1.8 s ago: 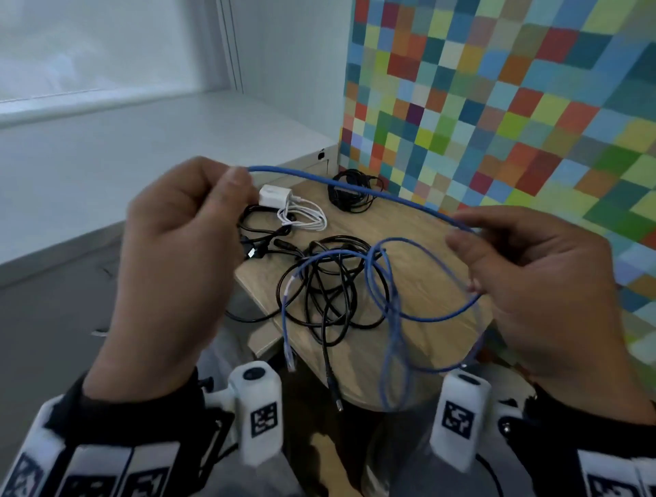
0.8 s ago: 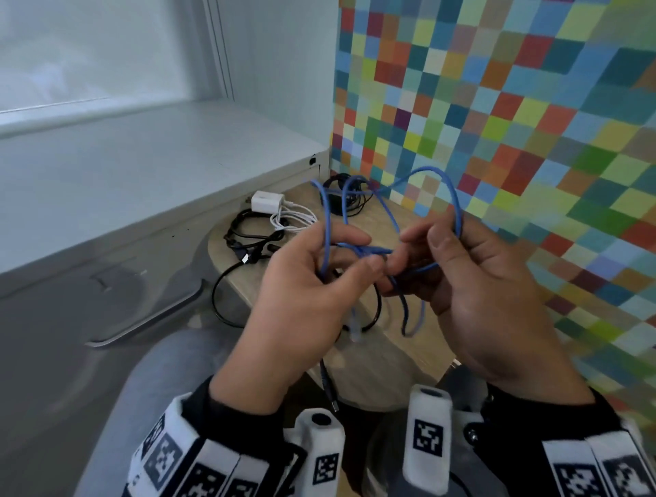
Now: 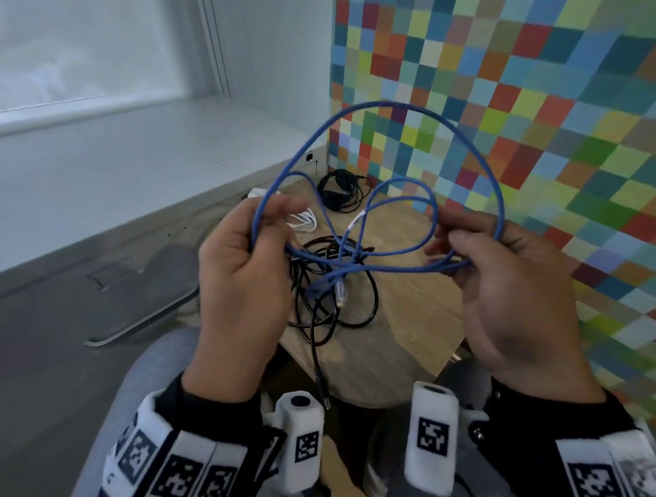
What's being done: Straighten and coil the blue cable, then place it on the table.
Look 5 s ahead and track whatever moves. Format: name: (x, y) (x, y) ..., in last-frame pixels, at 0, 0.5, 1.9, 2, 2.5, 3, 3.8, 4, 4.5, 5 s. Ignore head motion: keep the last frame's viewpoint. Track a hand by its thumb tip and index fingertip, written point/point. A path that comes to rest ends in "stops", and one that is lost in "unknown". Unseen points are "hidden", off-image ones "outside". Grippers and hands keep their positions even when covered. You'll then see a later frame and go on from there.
blue ethernet cable: (364, 231) (311, 240) (383, 290) (385, 289) (378, 309) (345, 301) (369, 283) (378, 294) (319, 250) (342, 201)
left hand: (279, 222)/(306, 207) (201, 230)/(199, 199) (331, 248)/(353, 252) (320, 234)/(343, 249) (263, 201)/(293, 213) (155, 178)/(207, 167) (373, 263)/(363, 295) (340, 246)/(322, 310) (250, 182)/(258, 224) (347, 229)/(356, 274)
right hand: (452, 230)/(434, 223) (602, 202)/(608, 190) (505, 223)/(487, 195) (496, 248)/(481, 221) (440, 239)/(424, 242) (420, 238)/(408, 227) (353, 291)/(359, 287) (414, 266)/(421, 248) (436, 242)/(417, 237) (350, 293)/(328, 288)

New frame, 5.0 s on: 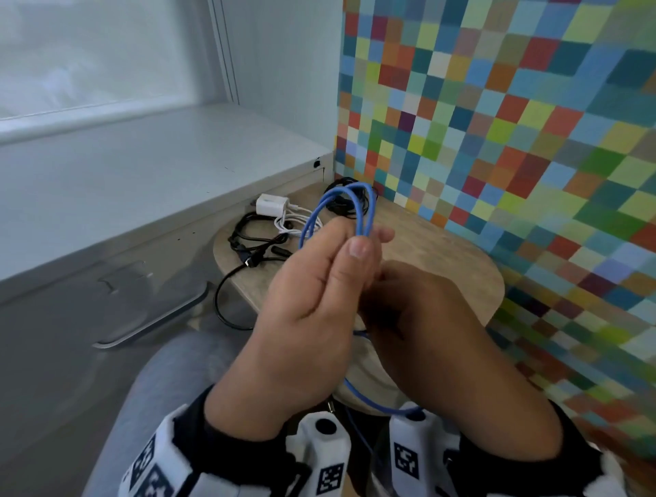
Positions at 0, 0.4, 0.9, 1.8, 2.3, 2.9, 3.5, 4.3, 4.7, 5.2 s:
blue ethernet cable: (354, 210) (344, 226) (352, 251) (316, 207) (336, 247) (253, 195) (335, 225) (318, 237) (381, 302) (378, 306)
left hand: (360, 238)/(368, 283) (376, 259)/(357, 291) (317, 251)/(290, 292) (300, 208)/(323, 243) (384, 272)/(369, 290) (208, 194)/(222, 223) (364, 239)/(391, 262) (386, 260)/(359, 303) (355, 301)/(317, 297) (353, 242)/(355, 267)
right hand: (359, 300)/(338, 295) (351, 311)/(361, 304) (482, 251)/(457, 238) (413, 270)/(391, 255) (371, 300)/(374, 300) (499, 252)/(483, 236) (368, 296)/(355, 294) (403, 290)/(404, 287) (375, 348)/(411, 192) (405, 259)/(389, 281)

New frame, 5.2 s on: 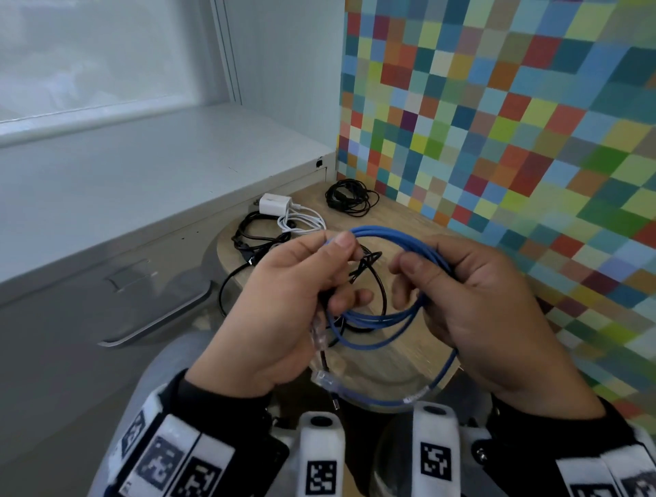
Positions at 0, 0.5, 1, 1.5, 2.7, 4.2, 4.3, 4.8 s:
blue ethernet cable: (381, 302) (380, 295) (387, 276) (379, 265) (348, 239) (385, 276) (394, 273) (403, 253)
left hand: (356, 239)/(358, 264) (328, 216)/(336, 276) (329, 214)/(347, 260) (376, 249)/(366, 253) (273, 201)/(283, 245) (372, 260)/(363, 295) (392, 269)/(371, 302) (327, 223)/(328, 272)
right hand: (408, 256)/(392, 278) (409, 249)/(380, 256) (386, 272)/(385, 275) (406, 250)/(402, 264) (400, 268)/(401, 218) (395, 339)/(409, 327) (391, 321)/(419, 296) (379, 266)/(434, 176)

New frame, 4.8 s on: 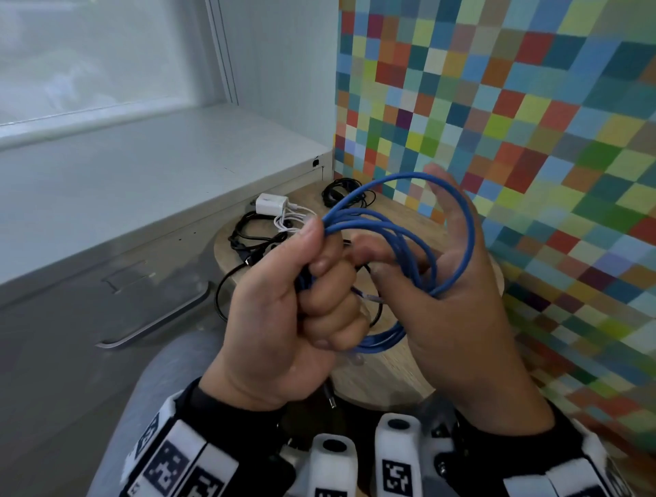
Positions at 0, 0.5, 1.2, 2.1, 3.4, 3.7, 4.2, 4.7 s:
blue ethernet cable: (395, 251) (381, 250) (307, 226) (337, 234) (274, 218) (302, 227) (332, 236) (326, 225)
left hand: (318, 222)/(319, 271) (305, 217)/(310, 264) (221, 187)/(229, 230) (289, 212)/(286, 254) (186, 190)/(205, 228) (227, 197)/(240, 241) (295, 212)/(290, 258) (279, 215)/(288, 265)
right hand: (372, 264)/(425, 174) (391, 251)/(374, 200) (449, 251)/(438, 244) (414, 271)/(412, 273) (417, 295)/(392, 277) (370, 328)/(352, 294) (374, 269)/(371, 250) (349, 299)/(322, 278)

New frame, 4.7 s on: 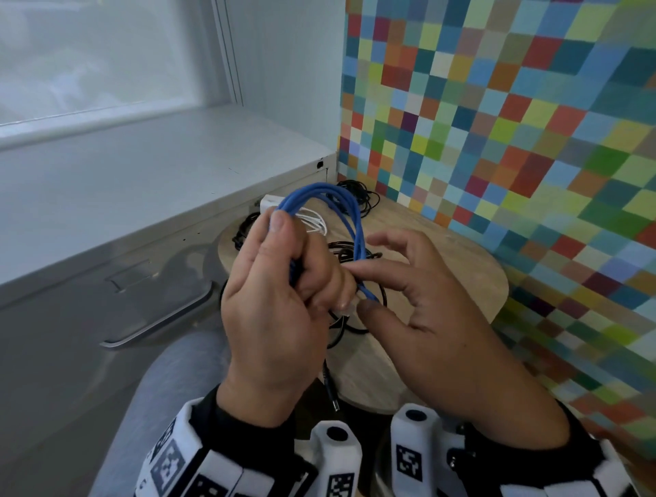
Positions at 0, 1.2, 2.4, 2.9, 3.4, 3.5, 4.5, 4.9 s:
blue ethernet cable: (333, 227) (333, 228) (318, 219) (325, 217) (314, 215) (328, 214) (343, 196) (348, 202)
left hand: (287, 218)/(296, 268) (279, 212)/(310, 247) (271, 211)/(299, 223) (280, 209)/(306, 229) (266, 215)/(290, 233) (286, 208)/(310, 228) (313, 214)/(346, 226) (321, 219)/(350, 225)
right hand: (354, 302)/(328, 281) (342, 308)/(332, 278) (337, 305)/(331, 275) (365, 287)/(384, 270) (328, 296)/(325, 276) (337, 290)/(333, 273) (373, 274)/(375, 268) (388, 270)/(399, 251)

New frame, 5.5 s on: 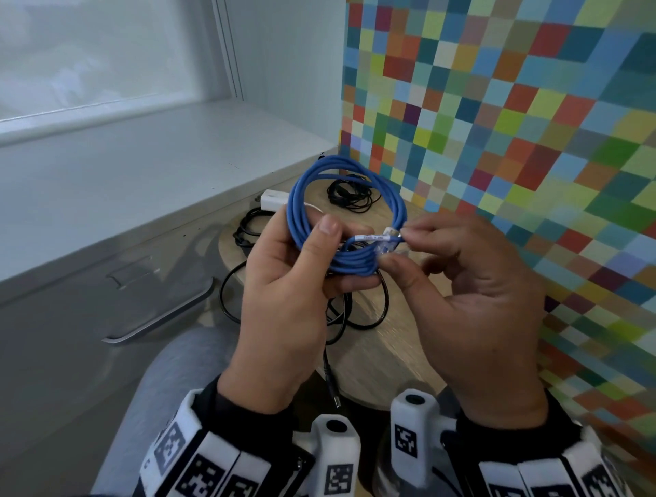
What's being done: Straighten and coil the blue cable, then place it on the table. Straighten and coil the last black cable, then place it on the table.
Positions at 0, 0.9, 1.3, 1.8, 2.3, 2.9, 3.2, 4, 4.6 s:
blue ethernet cable: (346, 215) (344, 219) (342, 221) (318, 254) (262, 202) (285, 221) stops
long thick black cable: (344, 303) (344, 303) (344, 303) (344, 303) (344, 303) (344, 303) (326, 281) (412, 264) (416, 273)
left hand: (330, 227)/(346, 230) (359, 251)/(352, 247) (339, 260)/(335, 232) (290, 229)/(300, 214) (235, 172)/(238, 182) (251, 198)/(249, 197) (294, 241)/(300, 244) (399, 284)/(390, 264) (362, 303)/(374, 271)
right hand: (389, 256)/(406, 243) (380, 261)/(389, 267) (385, 251)/(391, 236) (404, 256)/(405, 217) (372, 276)/(365, 252) (356, 281)/(356, 253) (332, 309)/(339, 270) (448, 248)/(431, 240) (487, 248)/(475, 243)

